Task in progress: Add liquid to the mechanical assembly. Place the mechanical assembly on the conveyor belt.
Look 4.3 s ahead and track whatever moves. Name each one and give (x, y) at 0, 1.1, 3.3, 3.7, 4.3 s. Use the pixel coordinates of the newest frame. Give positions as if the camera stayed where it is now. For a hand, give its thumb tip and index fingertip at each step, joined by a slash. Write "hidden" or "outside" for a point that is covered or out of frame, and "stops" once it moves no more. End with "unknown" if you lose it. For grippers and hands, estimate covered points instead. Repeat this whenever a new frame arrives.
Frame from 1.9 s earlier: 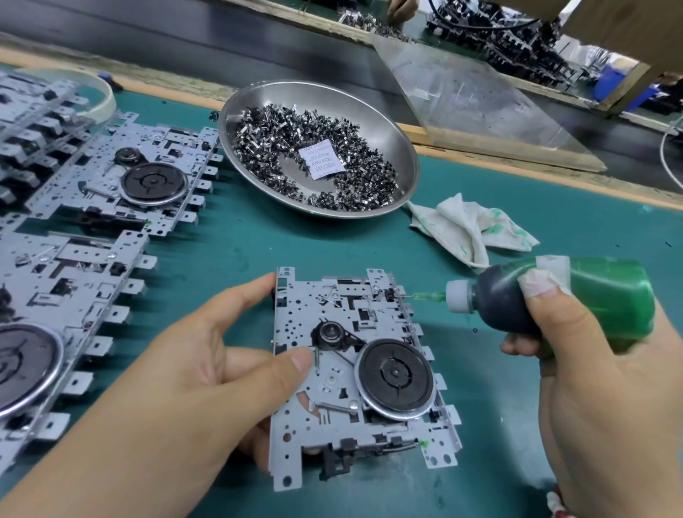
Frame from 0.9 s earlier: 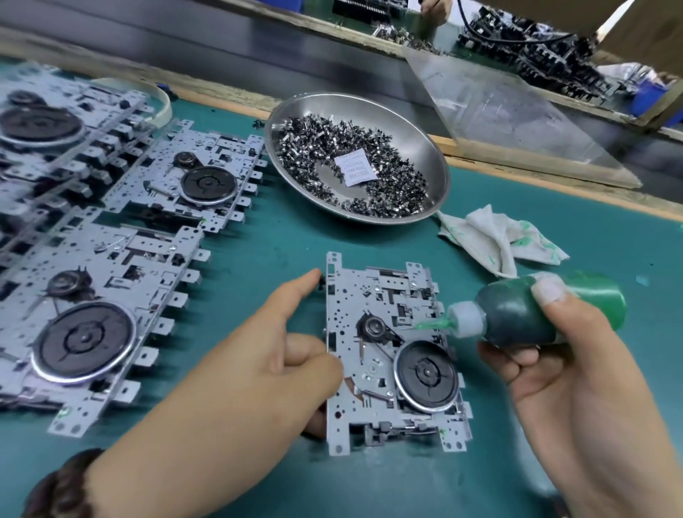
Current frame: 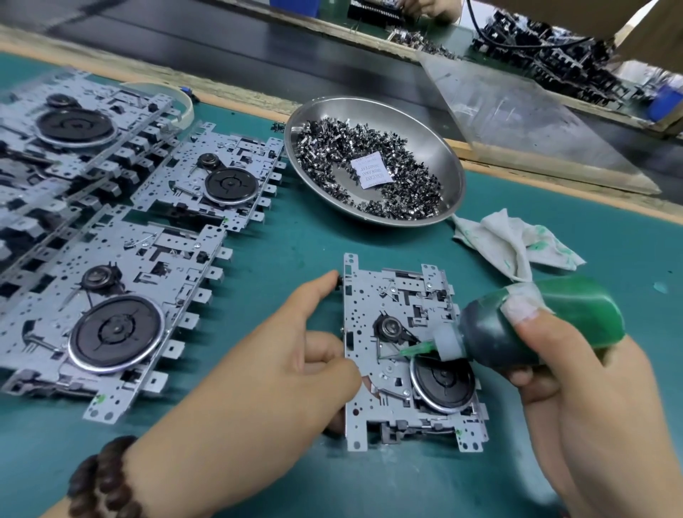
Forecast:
green squeeze bottle with needle tip: (536, 323) (560, 328) hidden hidden hidden
metal mechanical assembly with black flywheel: (408, 354) (412, 353) hidden hidden (530, 129)
right hand: (550, 320)/(495, 290) (529, 330)/(526, 313) unknown

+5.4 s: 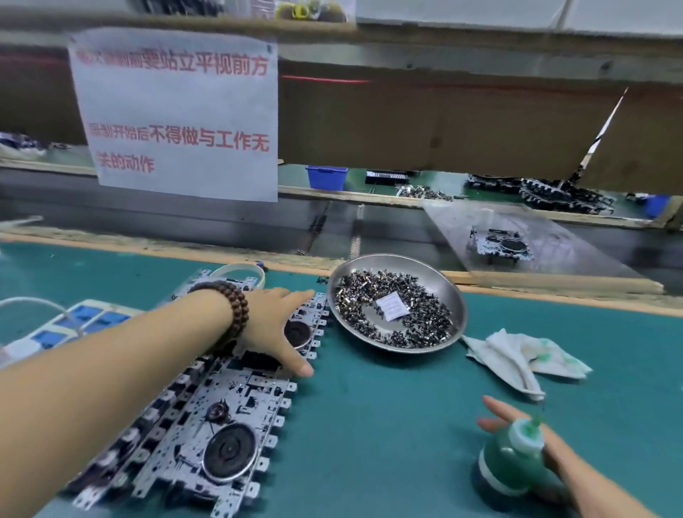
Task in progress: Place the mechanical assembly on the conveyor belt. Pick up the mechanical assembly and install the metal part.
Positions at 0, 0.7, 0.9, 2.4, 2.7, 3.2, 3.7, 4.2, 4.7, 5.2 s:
green squeeze bottle with needle tip: (510, 464) (459, 426) (463, 425) (477, 410) (522, 401) (517, 396) stops
metal mechanical assembly with black flywheel: (221, 429) (221, 429) (221, 429) (368, 460) (440, 449) (429, 458) (427, 457) (421, 459) (405, 459) (398, 457)
small dark metal part: hidden hidden hidden hidden hidden hidden hidden (417, 308) (611, 266) (417, 401)
left hand: (305, 378)/(314, 287) (318, 366)/(321, 278) (313, 372)/(325, 272) (391, 450)/(406, 405) (461, 487)/(474, 357) (428, 435)/(448, 368) (432, 461)/(445, 368) (429, 470)/(435, 368) (427, 513)/(421, 371) (456, 475)/(433, 367)
right hand: (503, 435)/(481, 413) (430, 450)/(439, 399) (433, 450)/(443, 392) (455, 431)/(458, 389) (490, 428)/(500, 384) (484, 276)/(468, 274) (409, 343)/(407, 337) (415, 302)/(421, 301) (663, 242)/(608, 246) (417, 408)/(407, 380)

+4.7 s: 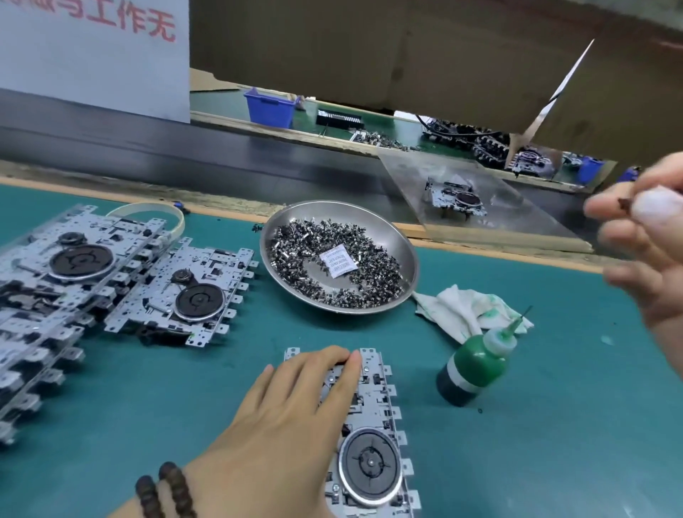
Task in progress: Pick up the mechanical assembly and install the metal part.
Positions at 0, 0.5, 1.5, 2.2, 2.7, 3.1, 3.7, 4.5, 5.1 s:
metal mechanical assembly with black flywheel: (347, 433) (340, 441) (338, 434) (338, 440) (338, 441) (338, 439) (336, 439) (341, 443) (335, 441)
small dark metal part: (625, 204) (363, 366) (368, 364) (366, 376) (365, 376) (365, 374) (365, 375) hidden hidden
left hand: (368, 484)/(370, 332) (407, 456)/(385, 328) (372, 359)/(364, 371) (372, 365)/(366, 371) (371, 365)/(363, 375) (367, 369)/(363, 371) (367, 366)/(364, 371) (358, 379)/(380, 384) (310, 339)/(314, 324)
right hand: outside/(626, 177) (363, 373)/(353, 345) (381, 357)/(365, 344) (364, 376)/(361, 372) (362, 376)/(366, 380) (363, 372)/(363, 377) (363, 378)/(359, 370) (366, 385)/(366, 361) (486, 413)/(513, 397)

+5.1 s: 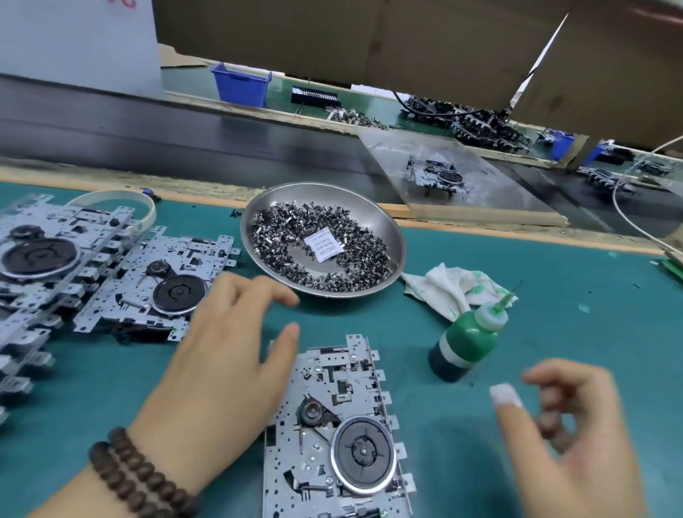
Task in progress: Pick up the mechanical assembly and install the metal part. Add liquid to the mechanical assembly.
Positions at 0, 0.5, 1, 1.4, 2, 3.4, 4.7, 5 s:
green squeeze bottle with needle tip: (465, 343) (466, 331) (488, 323) (483, 326) hidden hidden hidden hidden
metal mechanical assembly with black flywheel: (334, 427) (338, 425) (346, 420) (340, 414) hidden hidden hidden hidden
left hand: (302, 326)/(305, 311) (301, 357)/(298, 335) (302, 338)/(305, 321) (288, 333)/(298, 321) unknown
right hand: (481, 388)/(508, 370) (424, 345)/(440, 304) (510, 327)/(504, 320) (488, 321)/(487, 306) unknown

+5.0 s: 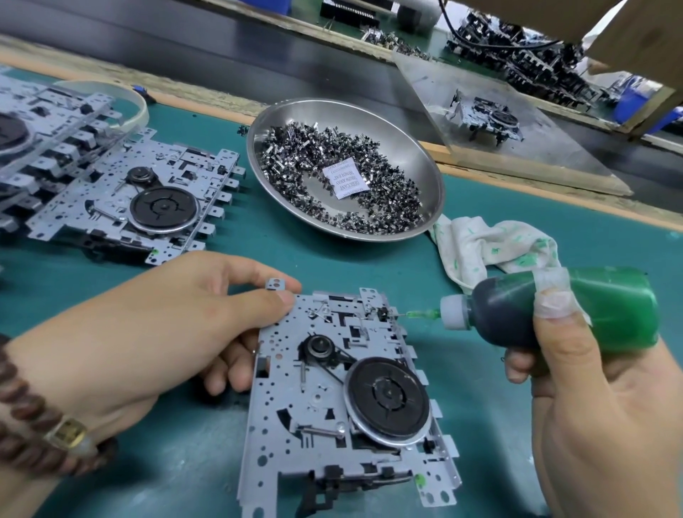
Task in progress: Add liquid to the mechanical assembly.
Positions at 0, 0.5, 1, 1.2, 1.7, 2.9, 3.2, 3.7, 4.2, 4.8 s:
green squeeze bottle with needle tip: hidden (557, 309) (589, 305) (562, 305) (542, 306) (534, 323) (548, 326) (537, 318) (546, 334) (502, 341)
metal mechanical assembly with black flywheel: hidden (344, 385) (345, 374) (342, 374) (337, 375) (342, 367) (358, 362) (361, 349) stops

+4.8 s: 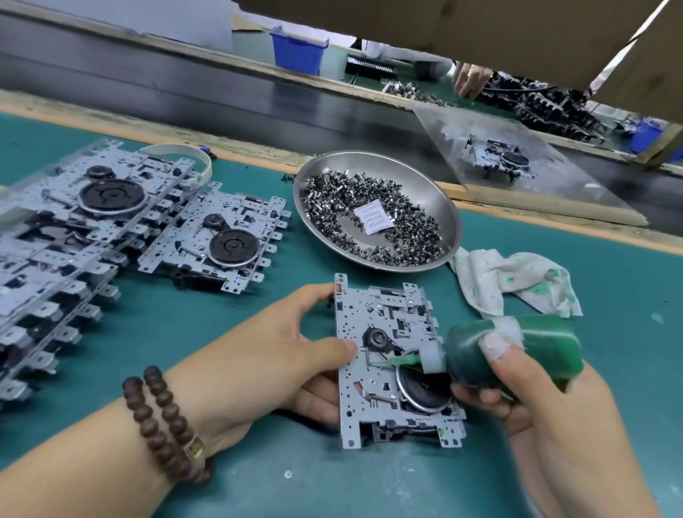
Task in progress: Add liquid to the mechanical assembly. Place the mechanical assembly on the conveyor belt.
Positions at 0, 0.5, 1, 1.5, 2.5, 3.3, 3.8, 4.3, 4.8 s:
green squeeze bottle with needle tip: (508, 351) (505, 352) (512, 351) (512, 350) (476, 356) hidden hidden hidden (486, 367)
metal mechanical assembly with black flywheel: (395, 361) (395, 361) (395, 361) (396, 359) (423, 193) (527, 190) (520, 167) (521, 161) (557, 144)
left hand: (361, 340)/(359, 286) (361, 339)/(360, 285) (361, 340)/(363, 287) (362, 341)/(362, 284) (337, 213)/(331, 128) (491, 185)/(495, 171) (482, 172)/(458, 158) (440, 172)/(452, 162) (352, 185)/(380, 191)
right hand: (523, 379)/(472, 326) (517, 380)/(468, 325) (496, 351)/(477, 335) (492, 350)/(471, 333) (486, 353)/(474, 327) (545, 224)/(534, 229) (533, 180)/(525, 185) (528, 175)/(542, 176) (459, 203)/(451, 211)

